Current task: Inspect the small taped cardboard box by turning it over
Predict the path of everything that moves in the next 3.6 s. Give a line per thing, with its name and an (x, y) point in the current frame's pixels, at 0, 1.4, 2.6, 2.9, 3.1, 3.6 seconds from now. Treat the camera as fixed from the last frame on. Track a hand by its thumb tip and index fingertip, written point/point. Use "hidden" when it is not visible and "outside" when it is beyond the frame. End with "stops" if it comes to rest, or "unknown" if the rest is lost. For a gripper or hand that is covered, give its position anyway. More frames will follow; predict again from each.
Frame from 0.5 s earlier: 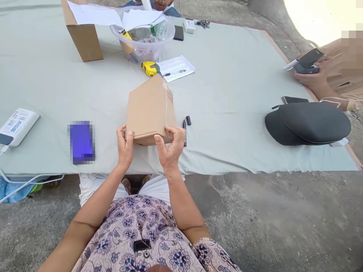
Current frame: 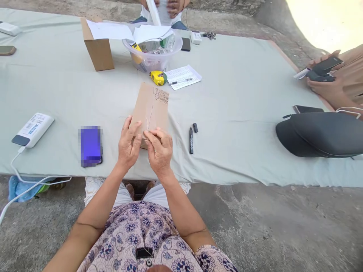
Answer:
small taped cardboard box: (151, 115) (151, 119) (157, 124) (157, 122) (153, 122) (154, 122)
left hand: (138, 137)/(139, 123) (128, 134)/(127, 122) (138, 142)/(135, 128) (139, 140)/(142, 143) (137, 142)/(141, 135) (141, 149)/(140, 129)
right hand: (147, 141)/(142, 133) (164, 145)/(166, 135) (179, 150)/(178, 141) (173, 144)/(166, 139) (164, 146)/(157, 140) (163, 146)/(157, 140)

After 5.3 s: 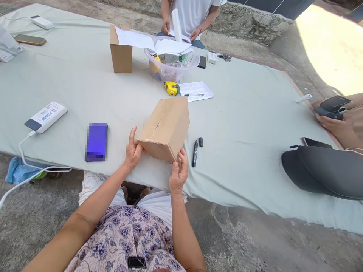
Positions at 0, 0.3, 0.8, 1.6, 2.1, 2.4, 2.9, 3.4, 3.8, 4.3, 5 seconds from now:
small taped cardboard box: (164, 129) (164, 129) (165, 127) (157, 125) (157, 126) (156, 127) (162, 126) (165, 127) (164, 126) stops
right hand: (175, 163)/(177, 153) (174, 162)/(175, 154) (173, 162)/(173, 156) (165, 157)/(167, 148) (166, 157)/(166, 149) (166, 156)/(170, 147) (172, 157)/(179, 149) (179, 160)/(185, 153) (175, 158)/(182, 151) (173, 157)/(174, 152) (170, 157)/(170, 153)

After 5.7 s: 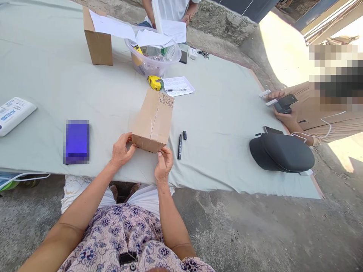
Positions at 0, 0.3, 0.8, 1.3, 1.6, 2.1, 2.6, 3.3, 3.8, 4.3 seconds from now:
small taped cardboard box: (153, 121) (154, 122) (153, 120) (157, 125) (158, 140) (157, 138) (157, 135) stops
left hand: (133, 144)/(134, 137) (135, 143)/(135, 138) (134, 142)/(136, 136) (136, 147)/(137, 137) (149, 160)/(136, 141) (156, 164)/(133, 140) stops
right hand: (160, 153)/(160, 148) (160, 151)/(161, 149) (158, 151)/(160, 146) (162, 155)/(166, 148) (167, 163)/(176, 154) (162, 162)/(173, 151) (160, 160)/(171, 152) (160, 160)/(171, 153) stops

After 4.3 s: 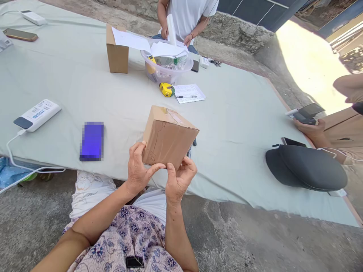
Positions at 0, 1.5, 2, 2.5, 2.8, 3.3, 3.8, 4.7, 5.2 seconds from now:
small taped cardboard box: (168, 137) (163, 126) (159, 125) (159, 124) (158, 125) (158, 125) (157, 127) (163, 124) (158, 123)
left hand: (164, 165)/(146, 143) (153, 162)/(153, 158) (153, 143)/(138, 121) (150, 143)/(143, 127) (143, 140)/(142, 128) (138, 139)/(141, 129) (133, 137)/(135, 129) (145, 142)/(142, 137) (140, 139)/(138, 144)
right hand: (170, 164)/(182, 159) (168, 154)/(169, 148) (162, 150)/(163, 149) (166, 148)/(165, 151) (170, 149)/(166, 150) (170, 152)/(171, 146) (167, 155)/(169, 148) (176, 150)/(176, 143) (163, 153)/(166, 145)

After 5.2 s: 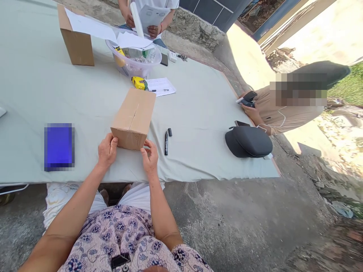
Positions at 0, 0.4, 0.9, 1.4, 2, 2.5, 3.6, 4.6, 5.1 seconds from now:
small taped cardboard box: (134, 119) (131, 119) (135, 121) (135, 120) (129, 117) (136, 122) (131, 128) (135, 127) (139, 130)
left hand: (116, 137)/(116, 143) (116, 138)/(115, 144) (130, 147)/(117, 140) (127, 144)/(120, 141) (120, 142)/(109, 130) (131, 147)/(116, 133) (135, 159)/(134, 147) (120, 136)/(106, 121) (118, 146)/(107, 127)
right hand: (142, 149)/(144, 140) (142, 150)/(145, 140) (138, 152)/(144, 144) (145, 150)/(148, 143) (144, 150)/(151, 141) (138, 149)/(151, 144) (151, 150)/(161, 138) (148, 149)/(159, 138) (160, 147)/(175, 138)

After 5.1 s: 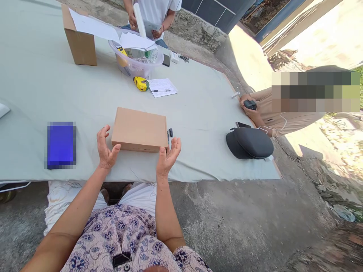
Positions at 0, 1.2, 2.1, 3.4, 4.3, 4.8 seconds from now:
small taped cardboard box: (140, 130) (137, 130) (140, 133) (137, 131) (129, 126) (133, 129)
left hand: (120, 146)/(109, 127) (124, 144)/(110, 126) (114, 152)/(108, 143) (128, 145)/(108, 134) (115, 149)/(109, 137) (122, 151)/(127, 143)
right hand: (161, 147)/(176, 138) (156, 150)/(156, 147) (159, 158)/(168, 149) (162, 149)/(162, 144) (143, 154)/(147, 147) (167, 154)/(171, 148)

